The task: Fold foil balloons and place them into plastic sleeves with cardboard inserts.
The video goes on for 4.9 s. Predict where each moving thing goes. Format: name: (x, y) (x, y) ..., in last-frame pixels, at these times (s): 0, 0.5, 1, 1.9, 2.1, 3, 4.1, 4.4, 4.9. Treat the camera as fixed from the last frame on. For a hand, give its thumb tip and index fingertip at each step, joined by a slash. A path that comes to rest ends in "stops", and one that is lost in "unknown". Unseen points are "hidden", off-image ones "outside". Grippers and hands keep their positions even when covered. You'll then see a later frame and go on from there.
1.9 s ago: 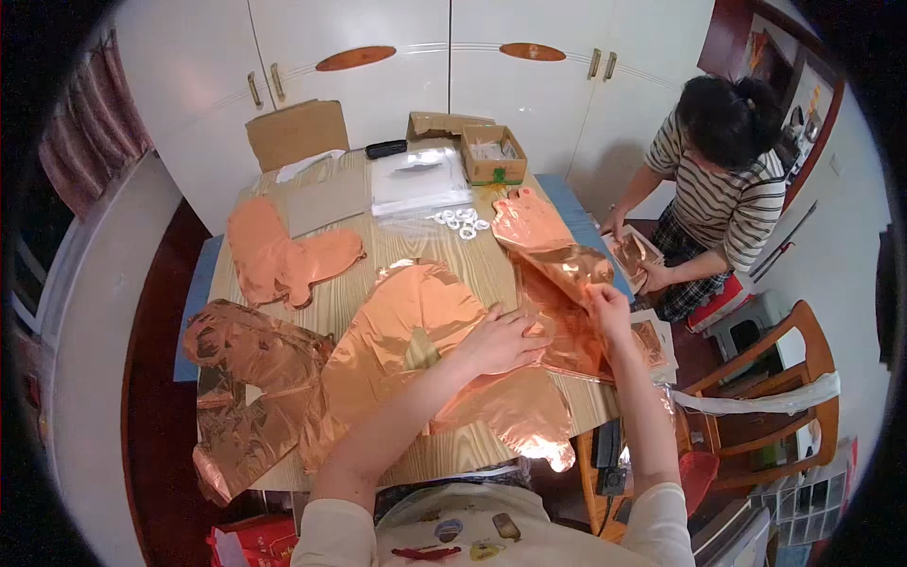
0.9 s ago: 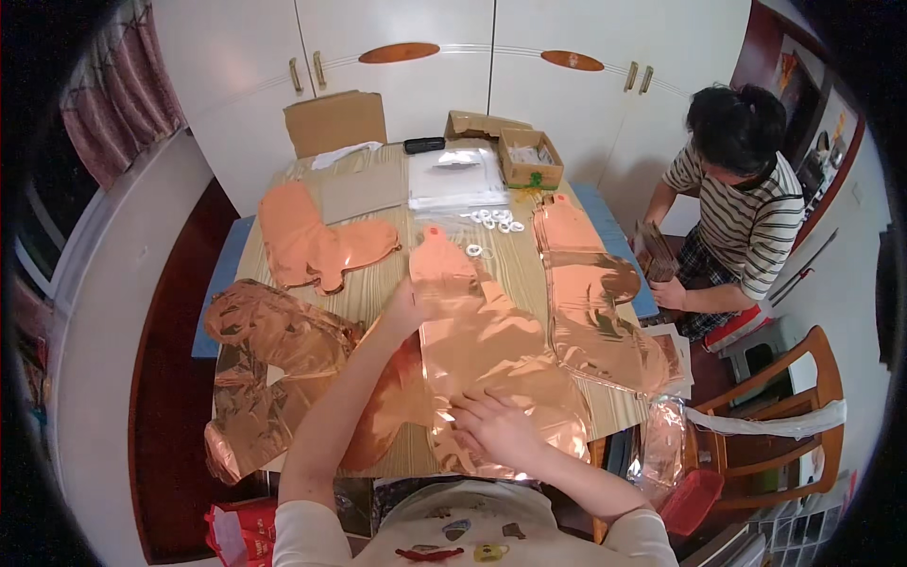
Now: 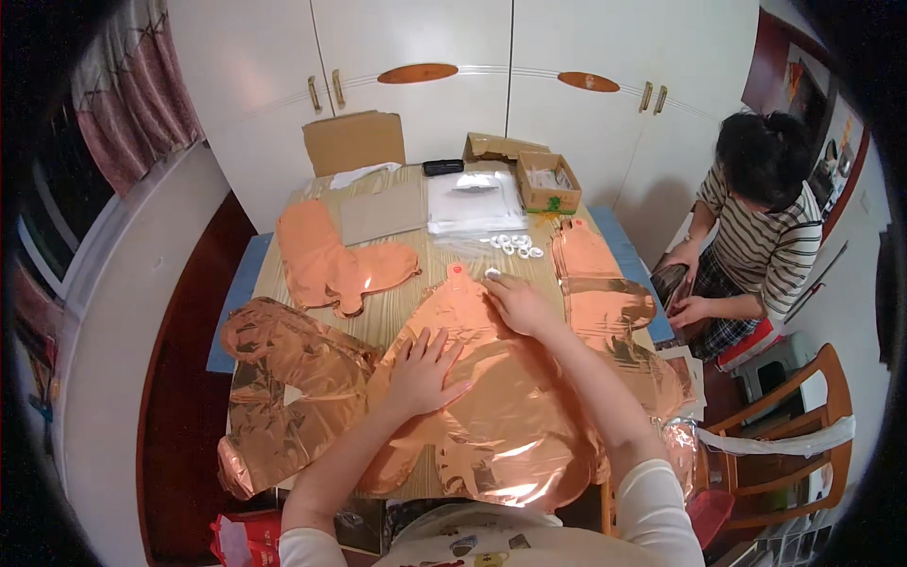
rose-gold foil letter balloon with red valve: (503, 390) (500, 387) (503, 389) (487, 349) stops
small white ribbon roll: (492, 274) (518, 259) stops
right hand: (493, 299)/(489, 285) (498, 324)/(496, 310) (504, 332)/(499, 310) unknown

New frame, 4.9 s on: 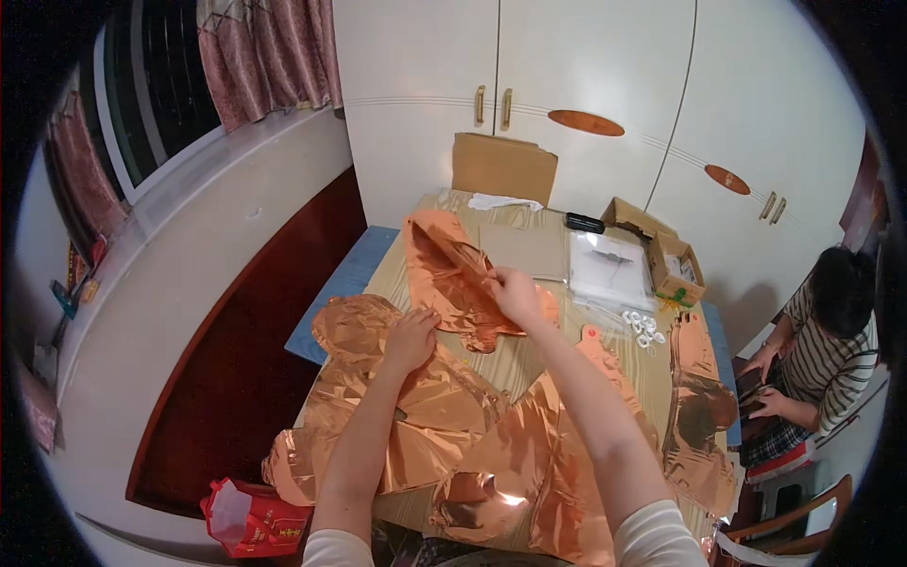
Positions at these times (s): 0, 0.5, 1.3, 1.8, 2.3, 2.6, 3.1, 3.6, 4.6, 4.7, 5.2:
rose-gold V-shaped foil balloon: (465, 276) (512, 244) (601, 452) (617, 444) (619, 463) (592, 450) stops
left hand: (433, 330)/(437, 318) (436, 327)/(439, 317) (538, 412)/(534, 391) (554, 479)/(575, 444) (567, 421)/(576, 408) (548, 430)/(562, 422) (561, 459)/(572, 424) (563, 467)/(575, 422) stops
right hand: (485, 281)/(486, 278) (554, 225)/(555, 218) (591, 534)/(585, 514) (626, 525)/(625, 495) (579, 565)/(572, 544) (615, 495)/(611, 479) (622, 460)/(623, 440) (620, 460)/(620, 440) (627, 432)/(637, 425) (635, 429)/(633, 438) (622, 458)/(619, 422)

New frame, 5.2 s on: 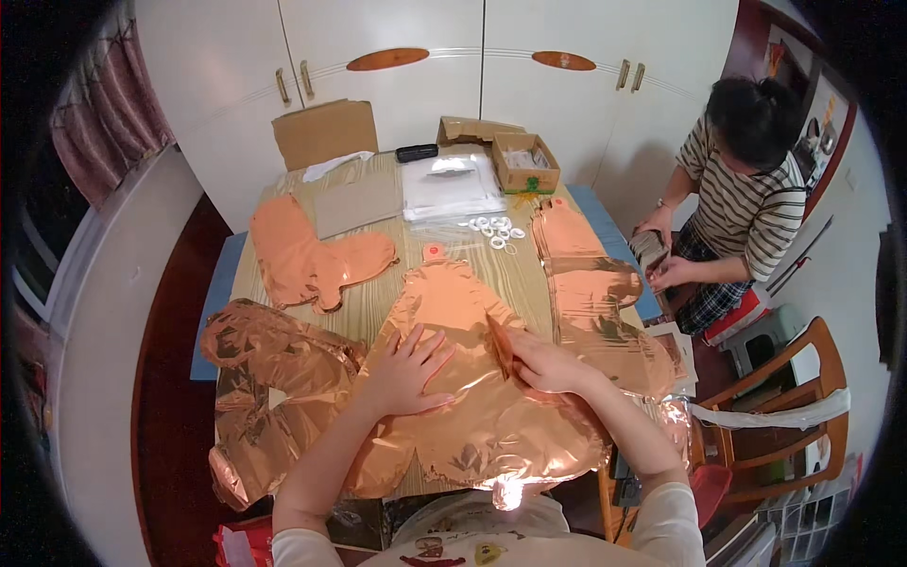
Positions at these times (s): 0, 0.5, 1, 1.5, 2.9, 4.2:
rose-gold V-shaped foil balloon: (465, 369) (464, 371) (465, 370) (464, 371) (476, 385) (476, 385)
left hand: (450, 397)/(450, 347) (451, 398)/(443, 352) (451, 398)/(444, 350) (450, 397)/(442, 351) (483, 417)/(493, 359) (482, 424)/(496, 359)
right hand: (516, 368)/(497, 332) (491, 372)/(482, 335) (490, 377)/(484, 325) (489, 388)/(482, 316) (582, 473)/(586, 453) (523, 480)/(525, 463)

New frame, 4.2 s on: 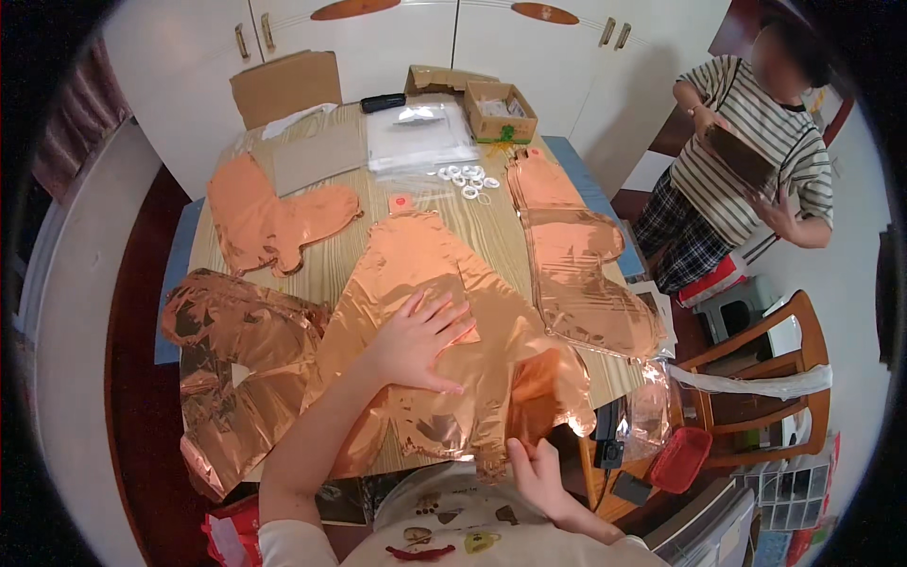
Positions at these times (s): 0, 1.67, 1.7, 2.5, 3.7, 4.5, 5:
rose-gold foil letter balloon with red valve: hidden hidden hidden (531, 401) (461, 411) (463, 423) (460, 426)
rose-gold V-shaped foil balloon: (451, 347) (423, 353) (423, 354) (419, 348) stops
right hand: (506, 449)/(507, 430) (502, 430)/(493, 390) (499, 430)/(492, 390) (528, 442)/(533, 434) (457, 477)/(450, 464) (492, 426)/(485, 365) (510, 449)/(497, 448)

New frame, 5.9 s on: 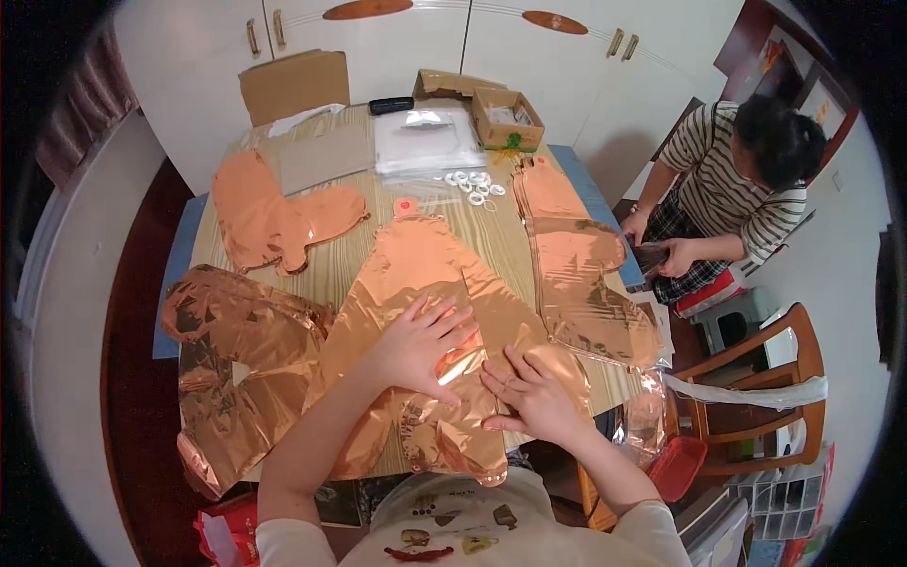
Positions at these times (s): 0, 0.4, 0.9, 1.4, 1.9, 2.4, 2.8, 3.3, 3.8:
rose-gold A-shaped foil balloon: (517, 329) (517, 329) (517, 329) (517, 329) (512, 337) (492, 339) (466, 357) (457, 372) (455, 384)
rose-gold V-shaped foil balloon: (422, 343) (414, 343) (411, 345) (409, 343) (406, 341) (404, 339) (395, 329) stops
left hand: (457, 402)/(472, 324) (456, 401)/(472, 325) (449, 402)/(463, 324) (446, 401)/(461, 322) (447, 404)/(463, 324) (445, 403)/(460, 332) (428, 359)/(435, 334) (439, 334)/(432, 330) (436, 334)/(421, 335)
right hand: (487, 424)/(487, 374) (484, 426)/(483, 362) (479, 423)/(473, 360) (479, 422)/(472, 366) (556, 395)/(577, 376) (511, 430)/(524, 415) (429, 446)/(429, 426) (443, 446)/(434, 423) (507, 392)/(487, 382)

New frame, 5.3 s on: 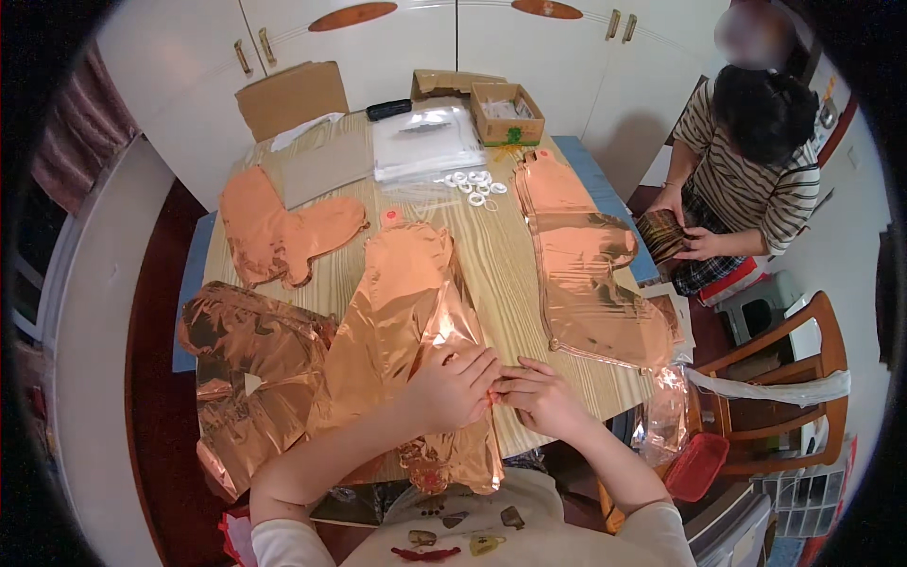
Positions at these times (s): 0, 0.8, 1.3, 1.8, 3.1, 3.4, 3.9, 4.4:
rose-gold A-shaped foil balloon: (456, 411) (448, 396) (452, 385) (451, 387) (459, 363) (465, 364) (468, 367) (465, 379)
rose-gold V-shaped foil balloon: (394, 340) (384, 329) (389, 316) (383, 316) (400, 322) (409, 319) (416, 318) (407, 321)
left hand: (483, 399)/(492, 363) (483, 323)/(462, 280) (470, 333)/(452, 248) (472, 336)/(452, 245) (386, 390)/(370, 340) (409, 388)/(392, 335) (415, 384)/(404, 332) (405, 386)/(387, 337)
right hand: (518, 403)/(499, 400) (518, 402)/(501, 400) (512, 394)/(493, 388) (525, 400)/(496, 396) (494, 333)/(495, 295) (477, 326)/(485, 284) (472, 331)/(484, 281) (463, 356)/(464, 299)

